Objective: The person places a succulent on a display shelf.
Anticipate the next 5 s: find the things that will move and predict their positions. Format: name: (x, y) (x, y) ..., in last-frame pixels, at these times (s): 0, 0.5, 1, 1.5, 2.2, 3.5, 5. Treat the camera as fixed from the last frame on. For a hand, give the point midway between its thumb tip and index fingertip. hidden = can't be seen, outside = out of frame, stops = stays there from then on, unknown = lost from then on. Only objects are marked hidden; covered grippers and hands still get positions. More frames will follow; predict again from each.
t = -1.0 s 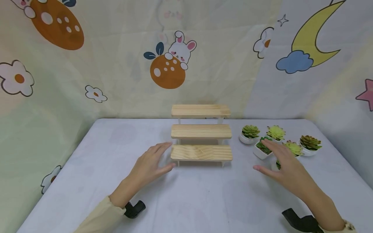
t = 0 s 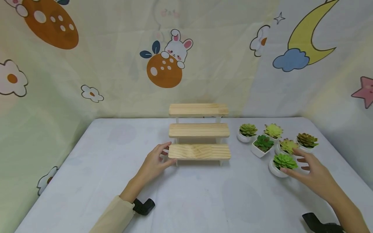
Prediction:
bright green succulent in round white pot: (283, 165) (283, 165) (283, 165) (283, 165) (281, 163) (224, 147) (193, 145)
right hand: (291, 158) (292, 165) (290, 167) (289, 166) (287, 164) (227, 150) (197, 149)

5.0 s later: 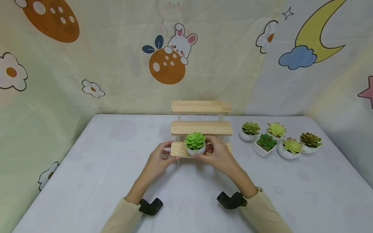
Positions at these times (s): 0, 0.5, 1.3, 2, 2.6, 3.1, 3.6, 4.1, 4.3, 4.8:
right hand: (199, 147) (197, 147) (196, 146) (202, 146) (227, 135) (259, 129) (273, 133) (269, 136) (267, 136) (266, 138)

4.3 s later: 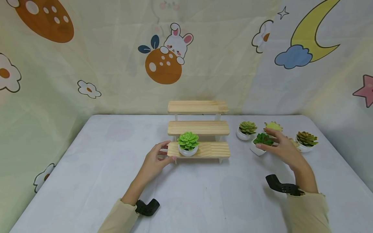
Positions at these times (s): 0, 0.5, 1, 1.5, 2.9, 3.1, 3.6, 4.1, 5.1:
dark green succulent in square white pot: (262, 144) (256, 143) (254, 144) (254, 144) (254, 144) (254, 143) (253, 139) (250, 136) (230, 139)
right hand: (264, 136) (262, 137) (261, 141) (261, 143) (261, 143) (261, 142) (261, 139) (258, 136) (238, 139)

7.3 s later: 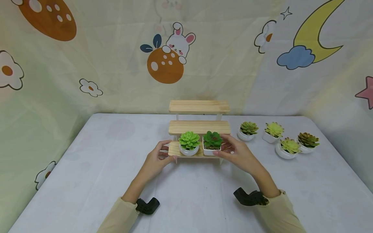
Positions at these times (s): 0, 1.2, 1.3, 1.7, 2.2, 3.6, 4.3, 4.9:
right hand: (218, 144) (218, 144) (218, 144) (218, 144) (222, 142) (287, 132) (297, 135) (298, 138)

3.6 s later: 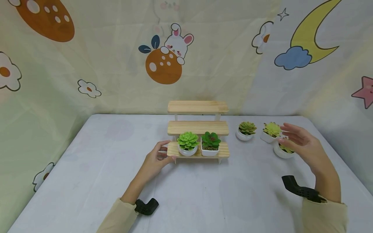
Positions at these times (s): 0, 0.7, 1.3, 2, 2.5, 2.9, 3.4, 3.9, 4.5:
yellow-green succulent in round white pot: (285, 149) (285, 149) (285, 149) (279, 148) (278, 149) (278, 149) (278, 149) (278, 144) (265, 136)
right hand: (284, 132) (294, 135) (296, 137) (290, 142) (284, 148) (283, 149) (283, 150) (282, 145) (269, 137)

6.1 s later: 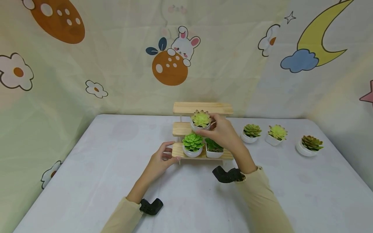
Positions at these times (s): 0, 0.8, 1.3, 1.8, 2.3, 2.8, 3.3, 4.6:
yellow-green succulent in round white pot: (200, 122) (196, 121) stops
right hand: (203, 124) (198, 122) (197, 123) (201, 122) (223, 120) (251, 119) (259, 127) (252, 138)

